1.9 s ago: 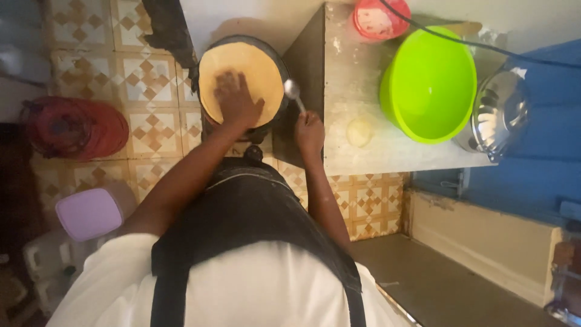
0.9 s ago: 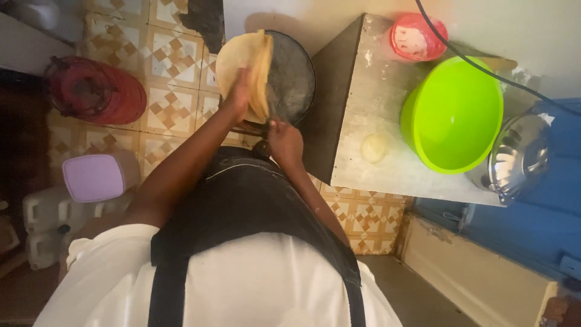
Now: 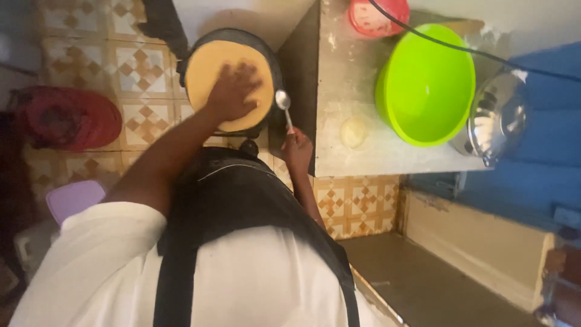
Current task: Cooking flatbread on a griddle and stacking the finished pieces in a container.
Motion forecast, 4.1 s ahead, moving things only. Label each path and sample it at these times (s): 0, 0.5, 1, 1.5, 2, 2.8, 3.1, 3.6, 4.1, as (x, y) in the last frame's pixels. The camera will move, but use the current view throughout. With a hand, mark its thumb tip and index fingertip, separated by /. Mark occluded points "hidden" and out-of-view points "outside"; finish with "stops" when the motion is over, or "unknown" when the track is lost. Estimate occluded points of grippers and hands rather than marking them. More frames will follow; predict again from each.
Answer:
stack of round flatbreads: (230, 85) (228, 80) (202, 79) (227, 81) (227, 88) (204, 82) (207, 81) (221, 83) (226, 85)
metal spoon: (287, 112) (282, 105) (221, 105) (275, 129) (283, 131) (225, 104) (235, 111) (235, 105) (82, 145)
left hand: (256, 101)/(259, 83) (242, 102)/(241, 59) (167, 86)/(194, 66) (254, 85)/(234, 56) (260, 90)/(247, 64) (177, 87)/(200, 69) (187, 82)/(202, 74) (241, 122)/(249, 122) (100, 154)/(106, 154)
right hand: (291, 134)/(282, 135) (291, 115)/(288, 115) (229, 126)/(239, 140) (283, 142)/(277, 148) (291, 148)/(283, 155) (232, 121)/(240, 135) (242, 133)/(244, 130) (236, 140)/(235, 134) (218, 86)/(215, 61)

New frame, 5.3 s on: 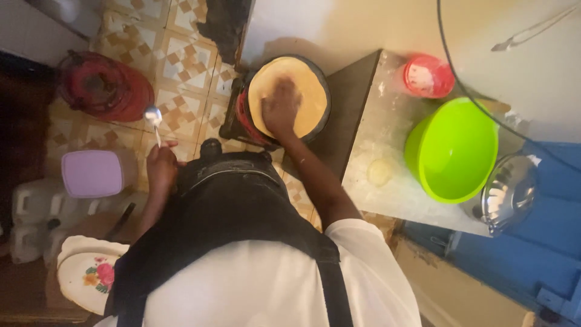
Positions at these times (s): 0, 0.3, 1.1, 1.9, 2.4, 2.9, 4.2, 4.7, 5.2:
stack of round flatbreads: (287, 98) (286, 106) (288, 98) (285, 102) (274, 98) (284, 102) (280, 94) (277, 95) (282, 98)
metal spoon: (156, 128) (147, 127) (249, 108) (315, 134) (278, 121) (334, 153) (317, 124) (307, 143) (329, 156)
left hand: (163, 150)/(174, 146) (153, 142)/(167, 142) (258, 125)/(256, 110) (294, 108)/(289, 91) (251, 94)/(270, 86) (309, 109)/(311, 87) (279, 101)/(286, 81) (292, 101)/(290, 92) (293, 105)/(297, 80)
right hand: (264, 98)/(283, 80) (274, 87)/(295, 74) (252, 136)/(248, 137) (316, 141)/(307, 138) (279, 149)/(279, 148) (332, 169)/(324, 166) (318, 129)/(312, 127) (308, 152)/(305, 152) (331, 173)/(322, 168)

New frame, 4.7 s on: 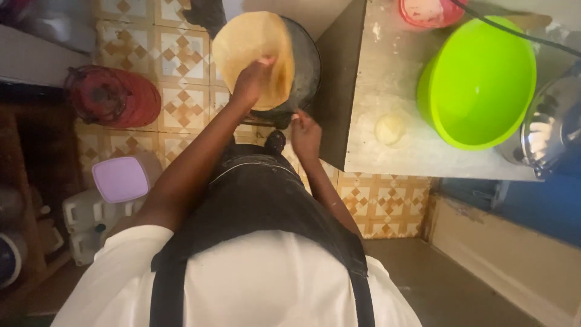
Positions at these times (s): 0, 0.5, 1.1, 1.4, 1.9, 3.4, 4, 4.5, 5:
stack of round flatbreads: (253, 61) (265, 64) (269, 60) (242, 60) (268, 66) (275, 64) stops
metal spoon: (294, 107) (319, 116) (300, 89) (258, 84) (307, 119) (103, 96) (137, 100) (180, 98) (252, 125)
left hand: (266, 62)/(266, 54) (275, 69)/(273, 39) (266, 54)/(266, 43) (273, 58)/(271, 41) (292, 69)/(285, 37) (115, 108)/(123, 114) (140, 115)/(154, 122) (195, 116)/(200, 107) (253, 139)/(263, 138)
right hand: (296, 116)/(295, 117) (324, 135)/(315, 131) (299, 95)/(303, 107) (260, 113)/(267, 126) (315, 133)/(303, 133) (254, 99)/(280, 107) (267, 100)/(286, 105) (300, 169)/(302, 163) (575, 127)/outside

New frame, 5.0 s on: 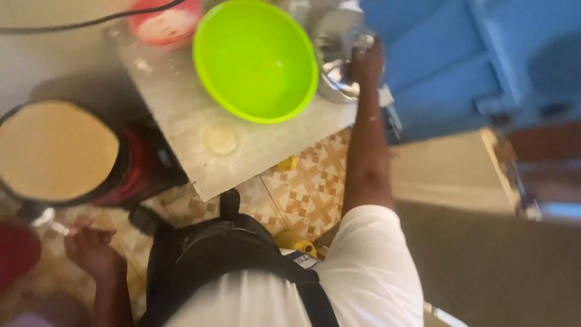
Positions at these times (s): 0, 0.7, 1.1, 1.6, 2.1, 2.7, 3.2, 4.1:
stack of round flatbreads: (57, 151) (57, 151) (57, 151) (52, 143) (35, 159) (160, 132) (386, 82) (362, 45)
metal spoon: (57, 226) (100, 193) (111, 160) (93, 112) (78, 152) (170, 167) (422, 100) (393, 77)
domed steel lid: (354, 53) (241, 53) (246, 54) stops
left hand: (71, 238)/(84, 230) (115, 202)/(125, 194) (126, 159)/(140, 146) (78, 159)/(19, 139) (41, 158)/(8, 137) (167, 149)/(167, 126) (403, 80)/(400, 55) (375, 74)/(372, 64)
right hand: (356, 52)/(376, 44) (252, 42)/(256, 39) (140, 157)/(141, 155) (107, 123)/(117, 130) (83, 149)/(83, 155) (174, 166)/(167, 179) (430, 107)/(428, 127) (399, 85)/(389, 83)

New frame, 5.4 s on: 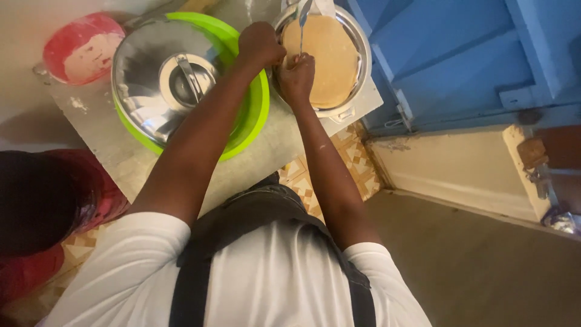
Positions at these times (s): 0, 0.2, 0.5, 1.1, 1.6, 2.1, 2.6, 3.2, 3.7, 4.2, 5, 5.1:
metal spoon: (301, 32) (298, 32) (316, 44) (338, 46) (349, 60) (346, 60) (343, 61) (367, 101) (369, 108) (373, 94) (406, 46) (391, 49)
white and blue paper liner: (281, 44) (277, 46) (281, 40) (282, 38) (284, 29) (284, 29) (292, 19) (291, 10) (282, 42) (300, 103) (335, 104) (335, 105)
left hand: (279, 52)/(268, 41) (269, 42)/(263, 41) (278, 46)/(273, 40) (275, 40)/(266, 39) (271, 26)/(265, 29) (270, 18)/(270, 18) (278, 20)/(280, 16) (280, 4)/(282, 7) (310, 98)/(315, 93) (303, 103)/(293, 100) (325, 103)/(324, 103) (320, 110)/(328, 101)
right hand: (278, 60)/(291, 67) (283, 53)/(286, 63) (309, 58)/(320, 68) (320, 66)/(320, 77) (334, 85)/(329, 91) (332, 86)/(329, 92) (330, 86)/(327, 93) (355, 110)/(347, 108) (353, 121)/(344, 132) (353, 106)/(354, 122) (394, 72)/(400, 81) (380, 64)/(385, 64)

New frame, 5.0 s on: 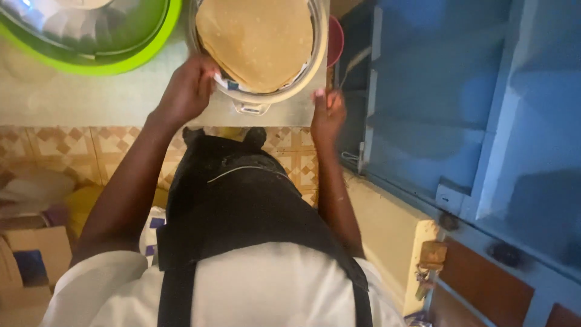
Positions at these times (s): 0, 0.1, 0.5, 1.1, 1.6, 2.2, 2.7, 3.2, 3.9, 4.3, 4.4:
metal spoon: (347, 71) (330, 64) (289, 47) (362, 53) (316, 52) (271, 86) (281, 89) (292, 72) (317, 7) outside outside
white and blue paper liner: (227, 84) (231, 88) (240, 90) (255, 89) (295, 81) (247, 92) (256, 94) (258, 95) outside outside outside
left hand: (211, 76)/(214, 76) (209, 82)/(222, 77) (225, 81)/(217, 86) (199, 68)/(200, 70) (233, 89)/(232, 75) (210, 76)/(203, 90) (229, 86)/(225, 84) (225, 82)/(222, 81) (313, 77)/(308, 67) (294, 64)/(293, 72) (289, 65)/(290, 71)
right hand: (320, 92)/(324, 107) (310, 74)/(316, 77) (297, 67)/(303, 65) (322, 63)/(331, 72) (322, 59)/(326, 65) (275, 90)/(286, 96) (271, 93)/(285, 101) (286, 84)/(287, 86) outside/(326, 5) outside outside

